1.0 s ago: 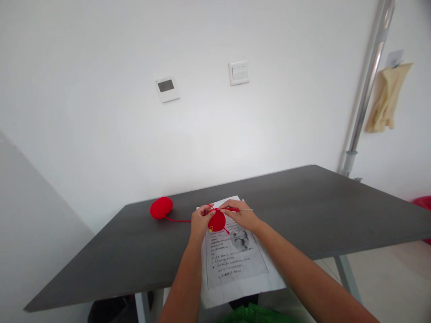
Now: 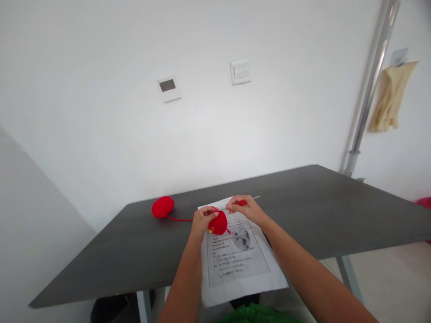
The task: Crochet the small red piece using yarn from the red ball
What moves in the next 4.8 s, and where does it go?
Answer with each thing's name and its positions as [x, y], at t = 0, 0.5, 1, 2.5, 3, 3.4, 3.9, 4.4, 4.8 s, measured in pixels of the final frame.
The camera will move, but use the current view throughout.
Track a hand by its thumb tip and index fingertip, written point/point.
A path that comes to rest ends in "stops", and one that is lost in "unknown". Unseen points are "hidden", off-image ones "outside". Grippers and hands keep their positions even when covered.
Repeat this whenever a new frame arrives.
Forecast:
small red crochet piece with yellow marker: [218, 223] [218, 224] [220, 223] [218, 226] [215, 225] [214, 226] [213, 222] [211, 220] [209, 222]
red-handled crochet hook: [241, 203] [240, 203] [237, 207] [236, 206] [235, 211] [234, 212] [234, 211] [237, 209] [238, 206]
right hand: [228, 206]/[228, 208] [226, 207]/[225, 208] [224, 208]/[221, 210] [221, 210]/[221, 212] [221, 212]/[218, 212] [220, 214]/[217, 213] [221, 212]/[217, 211] [223, 208]/[219, 208] [224, 207]/[222, 208]

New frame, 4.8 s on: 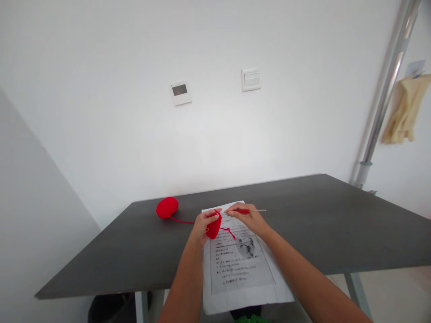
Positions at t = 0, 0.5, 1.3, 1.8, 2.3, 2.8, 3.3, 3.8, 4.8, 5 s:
small red crochet piece with yellow marker: [213, 226] [213, 228] [214, 230] [213, 231] [218, 229] stops
left hand: [220, 216]/[221, 210] [219, 220]/[223, 215] [220, 222]/[224, 218] [219, 222]/[223, 219] [223, 219]/[222, 217] [226, 220]/[225, 215] [224, 217]/[225, 214] [224, 220]/[224, 214] [224, 218]/[223, 208] [223, 218]/[222, 208]

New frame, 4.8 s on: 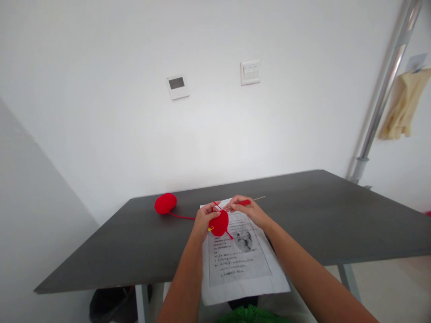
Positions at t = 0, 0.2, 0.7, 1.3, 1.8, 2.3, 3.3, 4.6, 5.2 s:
red-handled crochet hook: [244, 203] [245, 203] [244, 203] [245, 202] [247, 203] [244, 205] [237, 214] stops
left hand: [222, 213]/[221, 203] [221, 213]/[220, 203] [222, 215]/[222, 203] [222, 214]/[221, 202] [222, 216]/[222, 205] [223, 215]/[221, 204] [212, 201]/[217, 203] [219, 208]/[216, 199] [218, 208]/[213, 198]
right hand: [231, 205]/[230, 207] [233, 205]/[231, 208] [231, 206]/[229, 208] [232, 204]/[230, 207] [234, 206]/[232, 209] [231, 208]/[229, 211] [225, 213]/[221, 212] stops

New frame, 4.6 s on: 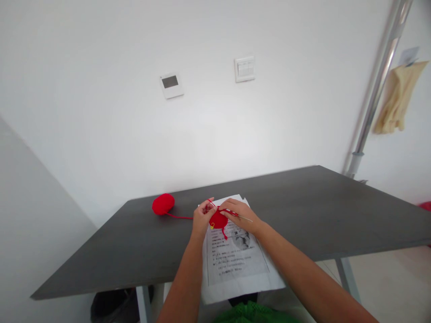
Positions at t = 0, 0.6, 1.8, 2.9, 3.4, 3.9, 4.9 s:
red-handled crochet hook: [232, 214] [234, 211] [240, 203] [234, 210] [229, 214] [226, 220] [233, 210]
left hand: [216, 207]/[214, 199] [216, 207]/[211, 197] [216, 209]/[214, 204] [218, 207]/[218, 206] [218, 207]/[217, 207] [215, 206]/[214, 205] [211, 208]/[213, 207]
right hand: [223, 212]/[219, 212] [223, 211]/[219, 211] [226, 202]/[225, 205] [222, 209]/[218, 211] [220, 214]/[218, 215] [218, 214]/[215, 215] [220, 210]/[217, 207]

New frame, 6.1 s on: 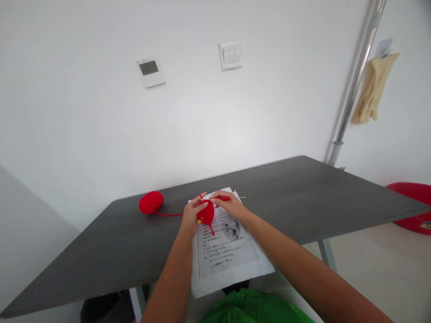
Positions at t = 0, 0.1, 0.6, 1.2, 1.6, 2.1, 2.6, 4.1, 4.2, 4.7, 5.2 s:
small red crochet piece with yellow marker: [205, 213] [206, 214] [204, 215] [200, 216] [199, 218] [198, 219] [201, 218] [205, 217] [205, 218] [206, 218] [206, 221]
left hand: [209, 203]/[206, 193] [210, 204]/[207, 194] [209, 205]/[207, 194] [205, 205]/[204, 195] [204, 209]/[204, 200] [204, 211]/[205, 203] [206, 212]/[207, 207] [206, 206]/[206, 204] [207, 207]/[207, 203] [206, 208]/[207, 203] [207, 211]/[207, 206]

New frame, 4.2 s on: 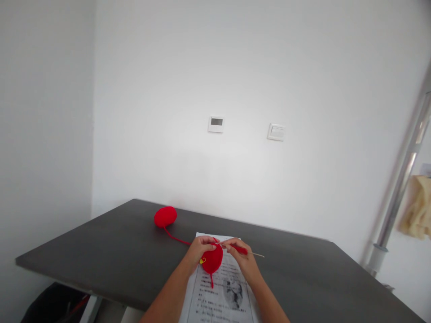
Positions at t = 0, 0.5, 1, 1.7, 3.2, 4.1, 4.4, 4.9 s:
red-handled crochet hook: [241, 250] [242, 250] [242, 248] [241, 250] [232, 258] stops
left hand: [218, 248]/[218, 244] [217, 249]/[218, 243] [216, 252]/[217, 247] [215, 250]/[218, 242] [213, 235]/[215, 240] [213, 233]/[216, 240] [216, 239]/[217, 238] [215, 244]/[215, 235]
right hand: [228, 244]/[223, 244] [228, 244]/[223, 245] [230, 243]/[225, 248] [229, 245]/[225, 248] [221, 251]/[218, 251] stops

